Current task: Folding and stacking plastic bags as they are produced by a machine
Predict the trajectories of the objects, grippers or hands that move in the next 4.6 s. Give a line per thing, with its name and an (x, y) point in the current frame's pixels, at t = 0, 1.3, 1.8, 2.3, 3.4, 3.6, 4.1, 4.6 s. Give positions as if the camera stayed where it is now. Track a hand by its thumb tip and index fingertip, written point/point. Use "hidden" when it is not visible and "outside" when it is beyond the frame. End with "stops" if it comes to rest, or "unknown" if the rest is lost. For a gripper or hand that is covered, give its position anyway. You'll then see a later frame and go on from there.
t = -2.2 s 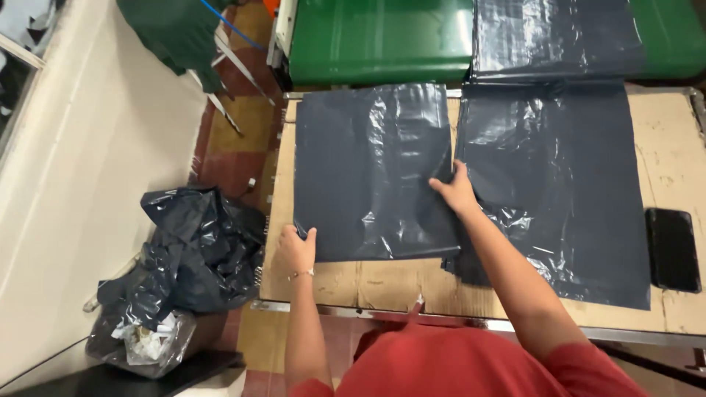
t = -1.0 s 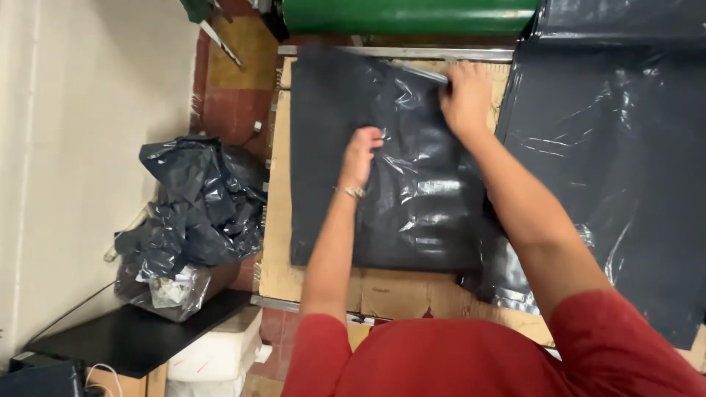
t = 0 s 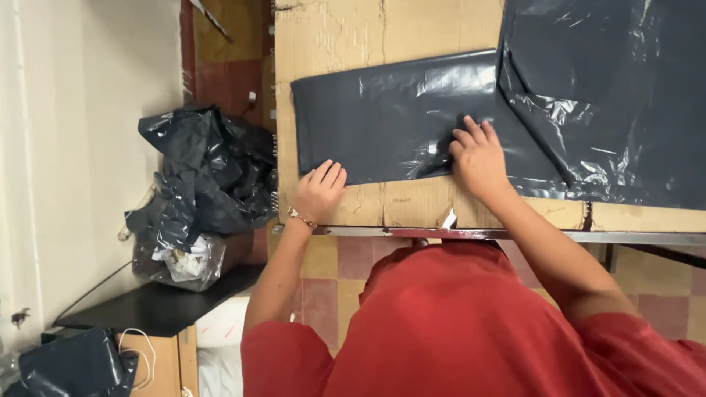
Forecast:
black plastic bag bundle: (392, 124) (425, 148) stops
black plastic bag bundle: (607, 94) (607, 84) (602, 73) (580, 79) outside (675, 87) (574, 44) (601, 19)
left hand: (346, 186)/(346, 171) (554, 105)/(573, 71) (565, 180)/(519, 157) (575, 147)/(573, 151) (681, 259)/outside (626, 30)/(629, 24) (508, 3)/(491, 4) (650, 18)/outside
right hand: (455, 156)/(454, 149) (652, 176)/(679, 159) (689, 161)/outside (670, 164)/outside outside outside outside outside

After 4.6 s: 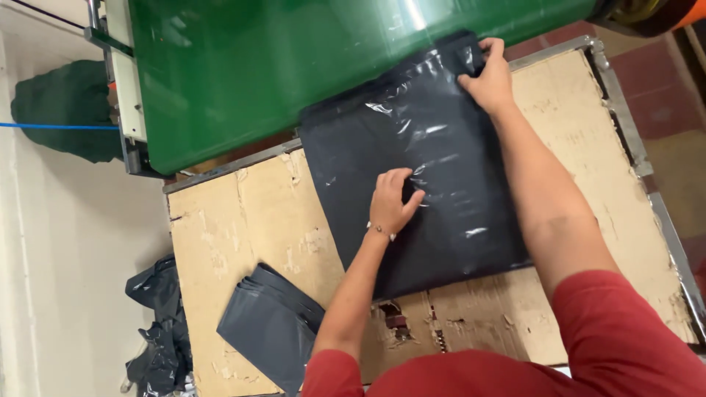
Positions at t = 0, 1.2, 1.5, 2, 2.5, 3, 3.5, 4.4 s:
black plastic bag bundle: (270, 325) (270, 325) (270, 325) (270, 325) (270, 325) (283, 318) (291, 309) hidden
black plastic bag bundle: (414, 171) (432, 214) (476, 253) (487, 245) (554, 328) (457, 309) (426, 348) (280, 318)
left hand: (421, 191)/(410, 172) (394, 290)/(390, 292) (463, 299)/(459, 291) (429, 231)/(411, 235) (456, 346)/(455, 336) (228, 315)/(211, 303) (253, 288)/(238, 291) (254, 312)/(222, 296)
right hand: (462, 77)/(481, 47) (433, 296)/(414, 263) (452, 345)/(440, 321) (519, 298)/(512, 301) (499, 309)/(506, 294) (476, 338)/(480, 318) (424, 389)/(430, 371) (269, 395)/(272, 379)

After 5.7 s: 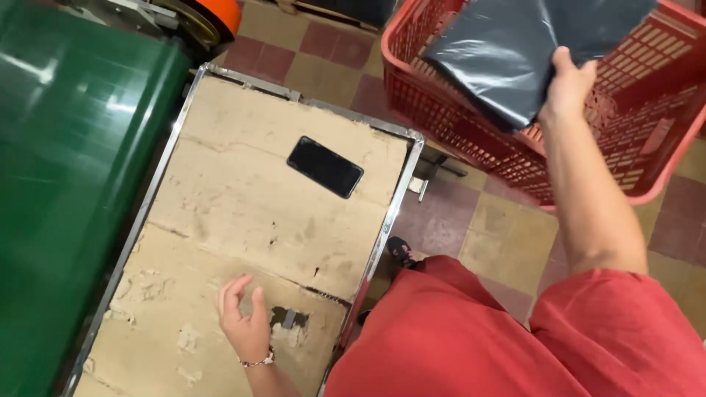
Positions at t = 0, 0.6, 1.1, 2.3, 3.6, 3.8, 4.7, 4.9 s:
black plastic bag bundle: (529, 50) (484, 77) hidden hidden hidden hidden hidden hidden
left hand: (257, 288)/(251, 278) (254, 291)/(253, 285) (242, 344)/(237, 352) (133, 356)/(134, 356) outside outside outside outside
right hand: (559, 49)/(572, 42) (527, 83)/(533, 88) (380, 108)/(373, 105) (183, 257)/(182, 251) (236, 323)/(251, 324) (249, 322)/(255, 317) (268, 340)/(266, 339) (248, 362)/(235, 338)

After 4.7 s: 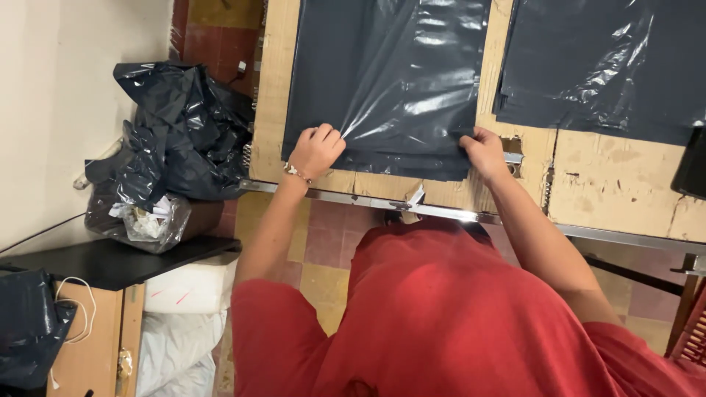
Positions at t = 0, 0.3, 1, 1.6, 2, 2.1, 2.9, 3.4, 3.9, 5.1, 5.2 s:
black plastic bag bundle: (386, 86) (384, 81) (416, 97) (406, 38) (411, 39) (410, 37) (407, 39) (393, 60) (396, 58) (396, 82) (403, 100)
left hand: (340, 141)/(338, 145) (339, 152)/(336, 153) (289, 231)/(309, 208) outside/(278, 18) (321, 130)/(315, 133) (323, 145)/(321, 144) (326, 134)/(320, 138) (317, 156)/(315, 157) (313, 153)/(309, 156) (344, 59)/(366, 55) (296, 56)/(326, 57)
right hand: (461, 142)/(460, 139) (459, 130)/(482, 107) (556, 193)/(523, 170) outside (490, 46)/(508, 33) (494, 95)/(513, 79) (484, 132)/(501, 127) (464, 151)/(490, 141) (478, 151)/(490, 149) (441, 6)/outside (458, 48)/(463, 45)

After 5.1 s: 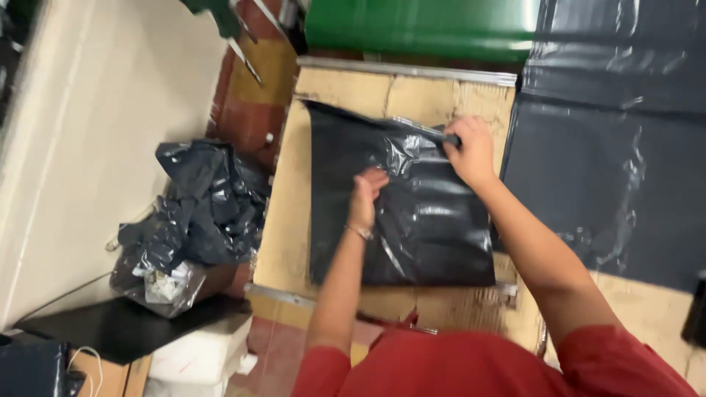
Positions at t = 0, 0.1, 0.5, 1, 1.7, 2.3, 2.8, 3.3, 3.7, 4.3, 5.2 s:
black plastic bag bundle: (399, 204) (406, 220) (398, 237) (403, 238) (400, 249) (353, 243) stops
black plastic bag bundle: (612, 149) (612, 149) (612, 149) (612, 149) (612, 149) (584, 165) (581, 169) (595, 164) (630, 167) (610, 329) (531, 186)
left hand: (353, 176)/(375, 169) (311, 166)/(340, 163) (314, 199)/(309, 191) (348, 300)/(341, 300) (349, 233)/(342, 228) (576, 253)/(591, 233) (612, 251)/(603, 254) (597, 298)/(596, 244) (527, 251)/(546, 238) outside (473, 155)/(462, 153)
right hand: (443, 145)/(448, 139) (457, 189)/(460, 189) (473, 274)/(472, 262) (371, 313)/(363, 279) (470, 285)/(461, 284) (691, 198)/outside (695, 191)/outside outside outside outside (642, 123)/(680, 82)

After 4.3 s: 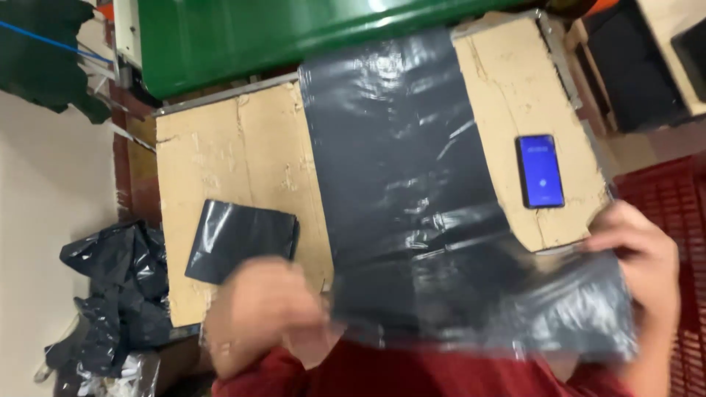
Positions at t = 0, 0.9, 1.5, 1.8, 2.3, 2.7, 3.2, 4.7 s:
black plastic bag bundle: (419, 210) (394, 136) (400, 171) (397, 175) (399, 170) (401, 174) (438, 200) (453, 183)
left hand: (312, 299)/(314, 310) (317, 134)/(309, 136) (286, 152)/(312, 151) (330, 171)/(305, 163) (357, 242)/(347, 223) (359, 248)/(355, 250) (403, 169)/(412, 190) (397, 184)/(388, 179)
right hand: (582, 249)/(579, 244) (426, 64)/(433, 27) (461, 143)/(462, 143) (489, 195)/(484, 186) (554, 199)/(541, 183) (482, 220)/(484, 196) (461, 251)/(457, 261) (488, 213)/(492, 209)

